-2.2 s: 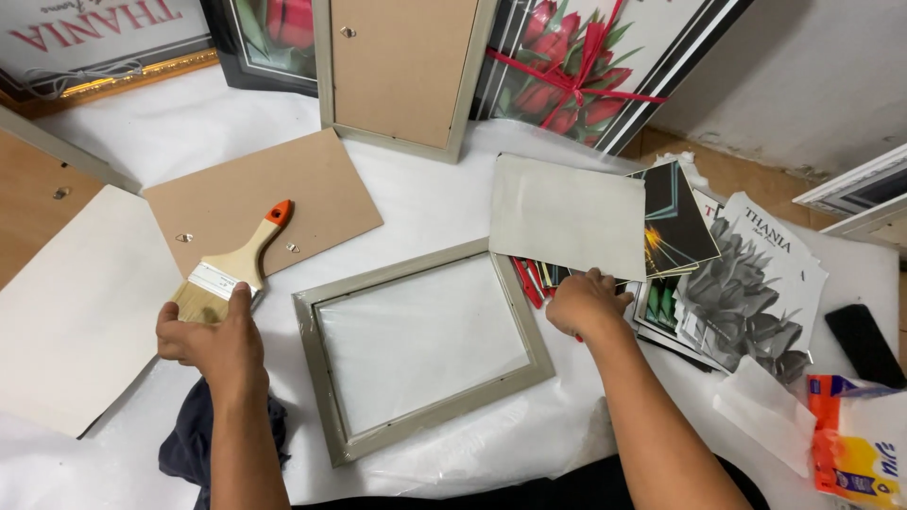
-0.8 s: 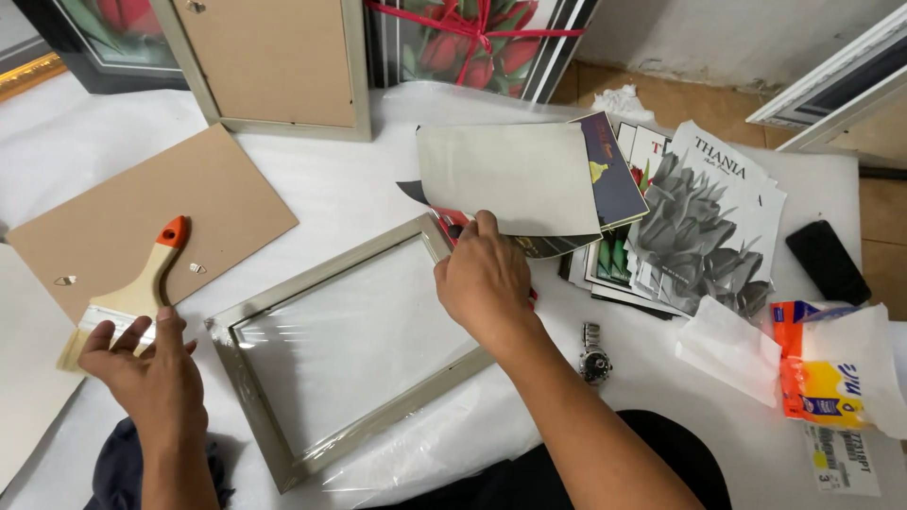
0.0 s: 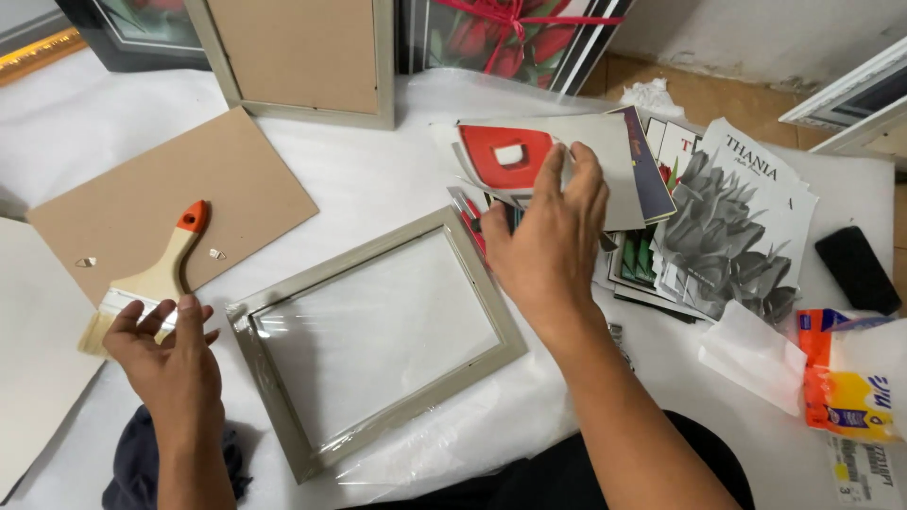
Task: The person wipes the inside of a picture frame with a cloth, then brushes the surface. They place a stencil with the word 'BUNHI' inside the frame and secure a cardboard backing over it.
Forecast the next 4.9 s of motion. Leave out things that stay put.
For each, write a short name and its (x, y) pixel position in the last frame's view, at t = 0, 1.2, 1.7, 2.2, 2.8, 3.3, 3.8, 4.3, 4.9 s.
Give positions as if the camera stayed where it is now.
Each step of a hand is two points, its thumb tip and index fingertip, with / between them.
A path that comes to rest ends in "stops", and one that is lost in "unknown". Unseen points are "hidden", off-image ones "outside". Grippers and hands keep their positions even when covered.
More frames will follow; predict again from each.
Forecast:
BUNHI print with red logo: (499, 156) (287, 205) (237, 254) (233, 258) (266, 269) (343, 294) (383, 328) (380, 333) (370, 332)
stack of prints with gray top sheet: (595, 170) (576, 177) stops
left hand: (187, 299)/(143, 303) (184, 307)/(198, 291) (191, 331)/(196, 285) (191, 339)/(190, 307) (215, 350)/(222, 310) (208, 311)/(213, 332) (392, 341)/(375, 300) (411, 368)/(379, 299) (394, 377)/(342, 300)
right hand: (499, 204)/(558, 148) (445, 239)/(430, 243) (460, 234)/(463, 201) (464, 238)/(475, 208) (382, 241)/(381, 236) (444, 254)/(432, 239) (472, 292)/(482, 295) (440, 298)/(443, 266) (413, 333)/(399, 273)

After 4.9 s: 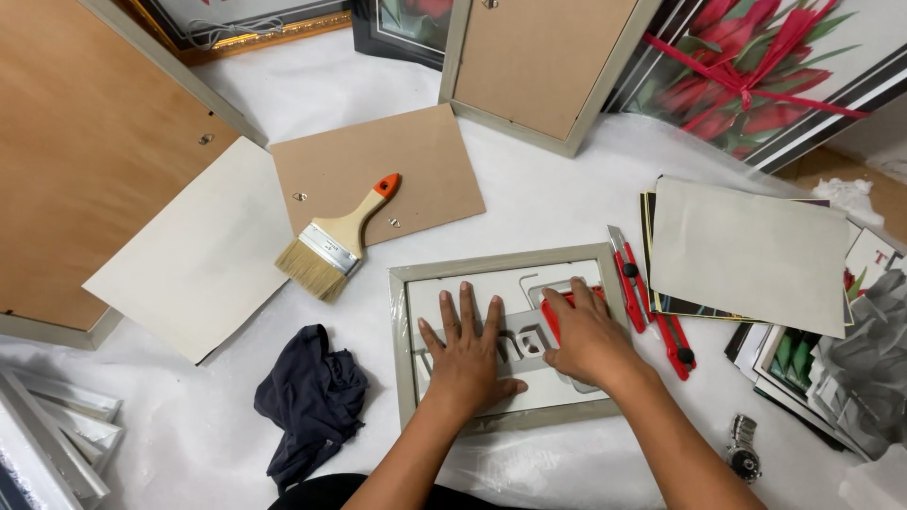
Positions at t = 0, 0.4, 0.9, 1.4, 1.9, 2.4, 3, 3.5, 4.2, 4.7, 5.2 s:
left hand: (524, 388)/(494, 299) (517, 387)/(488, 296) (486, 398)/(474, 289) (497, 390)/(490, 296) (565, 387)/(538, 304) (564, 393)/(572, 337) (577, 408)/(567, 336) (569, 391)/(563, 328) (562, 375)/(532, 304) (525, 361)/(470, 294) (526, 366)/(466, 294)
right hand: (552, 353)/(551, 291) (557, 359)/(551, 289) (573, 348)/(567, 286) (575, 348)/(576, 317) (577, 345)/(580, 328) (586, 353)/(588, 346) (591, 369)/(591, 368) (582, 376)/(585, 375) (568, 333)/(566, 292) (549, 345)/(557, 296) (539, 359)/(549, 289)

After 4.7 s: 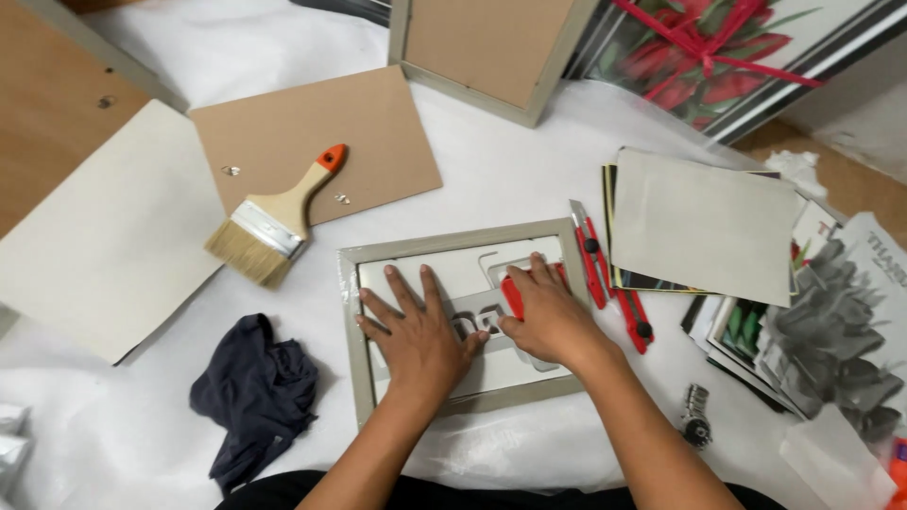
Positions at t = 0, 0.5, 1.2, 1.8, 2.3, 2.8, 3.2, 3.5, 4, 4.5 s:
left hand: (482, 339)/(423, 271) (483, 344)/(418, 272) (481, 345)/(423, 271) (485, 358)/(437, 275) (484, 359)/(438, 275) (485, 361)/(439, 276) (484, 359)/(439, 276) (480, 360)/(436, 276) (481, 353)/(434, 272) (473, 350)/(427, 269)
right hand: (505, 322)/(513, 270) (495, 337)/(506, 263) (499, 347)/(506, 263) (499, 351)/(506, 262) (502, 345)/(509, 261) (495, 340)/(515, 258) (494, 341)/(508, 256) (493, 337)/(505, 256) (491, 340)/(506, 258) (494, 329)/(518, 251)

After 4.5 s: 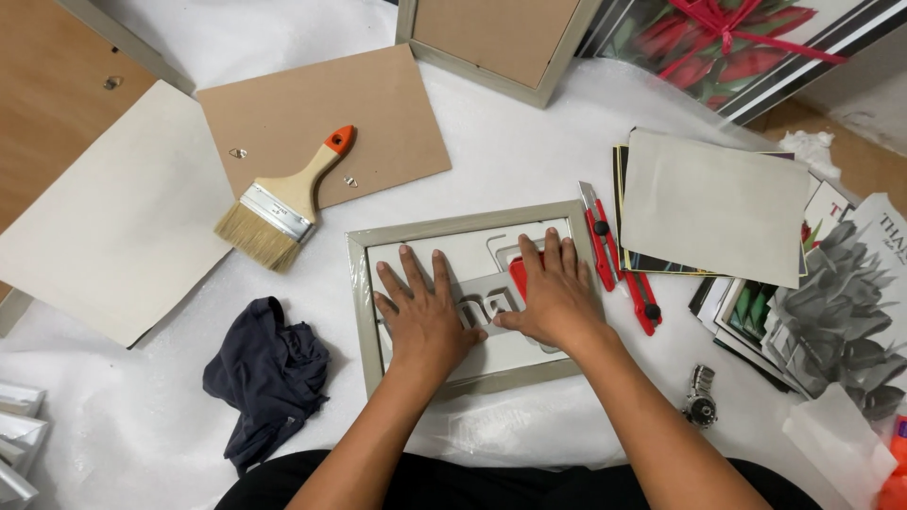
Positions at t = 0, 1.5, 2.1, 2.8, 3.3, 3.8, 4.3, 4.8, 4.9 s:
left hand: (481, 337)/(434, 256) (481, 357)/(455, 261) (516, 446)/(513, 432) (462, 266)/(455, 265) (479, 312)/(464, 269) (482, 318)/(457, 254) (415, 278)/(377, 231) (388, 279)/(341, 273) (384, 276)/(340, 274)
right hand: (503, 317)/(527, 237) (513, 336)/(519, 242) (514, 336)/(517, 242) (469, 343)/(466, 317) (494, 326)/(498, 262) (481, 334)/(505, 244) (527, 287)/(552, 238) (536, 284)/(576, 234) (531, 281)/(575, 234)

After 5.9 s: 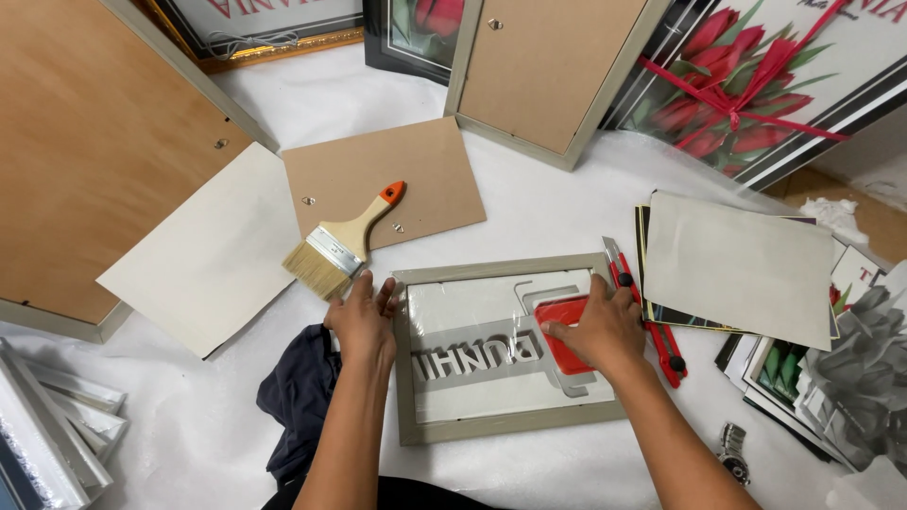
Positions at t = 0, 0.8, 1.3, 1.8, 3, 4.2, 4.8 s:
wooden paintbrush with orange tip: (343, 241) (357, 225) (394, 215) (544, 327) (614, 325) (621, 274) (708, 239)
gray picture frame with glass: (512, 347) (517, 351) (525, 354) (497, 342) (504, 345) (506, 365) (506, 365)
left hand: (364, 274)/(336, 304) (348, 270)/(339, 286) (372, 256)/(353, 266) (459, 341)/(407, 266) (455, 317)/(423, 268) (378, 258)/(354, 256) (336, 253)/(336, 246)
right hand: (550, 325)/(598, 280) (555, 327)/(603, 281) (535, 289)/(574, 262) (543, 331)/(526, 294) (597, 317)/(614, 318) (636, 265)/(628, 258) (749, 248)/(747, 250)

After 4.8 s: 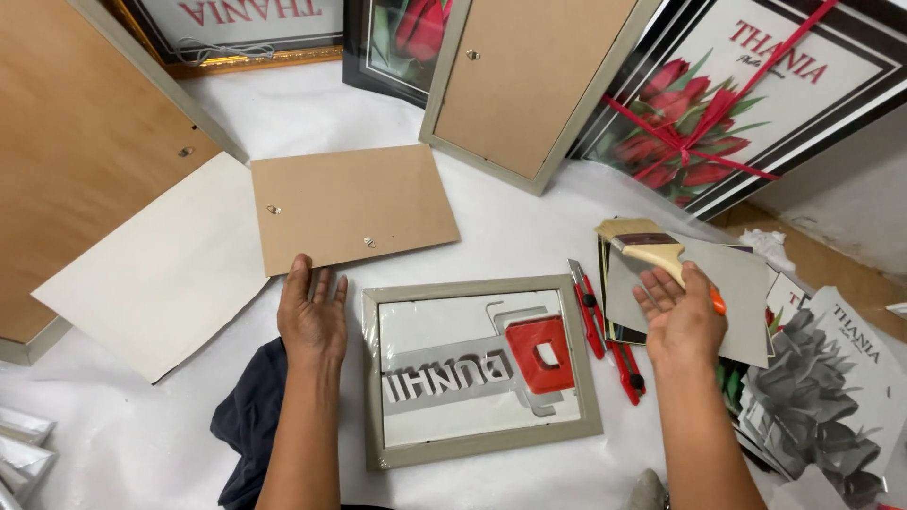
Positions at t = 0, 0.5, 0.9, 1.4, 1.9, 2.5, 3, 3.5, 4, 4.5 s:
wooden paintbrush with orange tip: (658, 255) (646, 267) (641, 276) (629, 275) stops
brown cardboard backing board: (354, 208) (355, 203) (367, 203) (512, 242) (494, 351) (485, 373) (487, 369) (479, 372) (476, 369) (471, 353)
gray picture frame with glass: (480, 370) (480, 370) (480, 370) (480, 370) (480, 370) (480, 370) (480, 370) (480, 370) (480, 370) (457, 343)
left hand: (300, 261)/(299, 254) (290, 258)/(302, 245) (286, 255)/(308, 244) (373, 271)/(410, 277) (382, 313)/(377, 313) (379, 329)/(368, 331) (378, 335)/(373, 333) (382, 329)/(371, 329) (385, 334)/(372, 334) (362, 337)/(342, 328)
right hand: (692, 264)/(691, 266) (686, 285)/(653, 298) (683, 286)/(635, 293) (607, 267)/(610, 250) (566, 309)/(579, 287) (541, 331)/(571, 313) (538, 332)/(570, 307) (532, 336)/(566, 310) (528, 347)/(560, 309) (469, 426)/(426, 352)

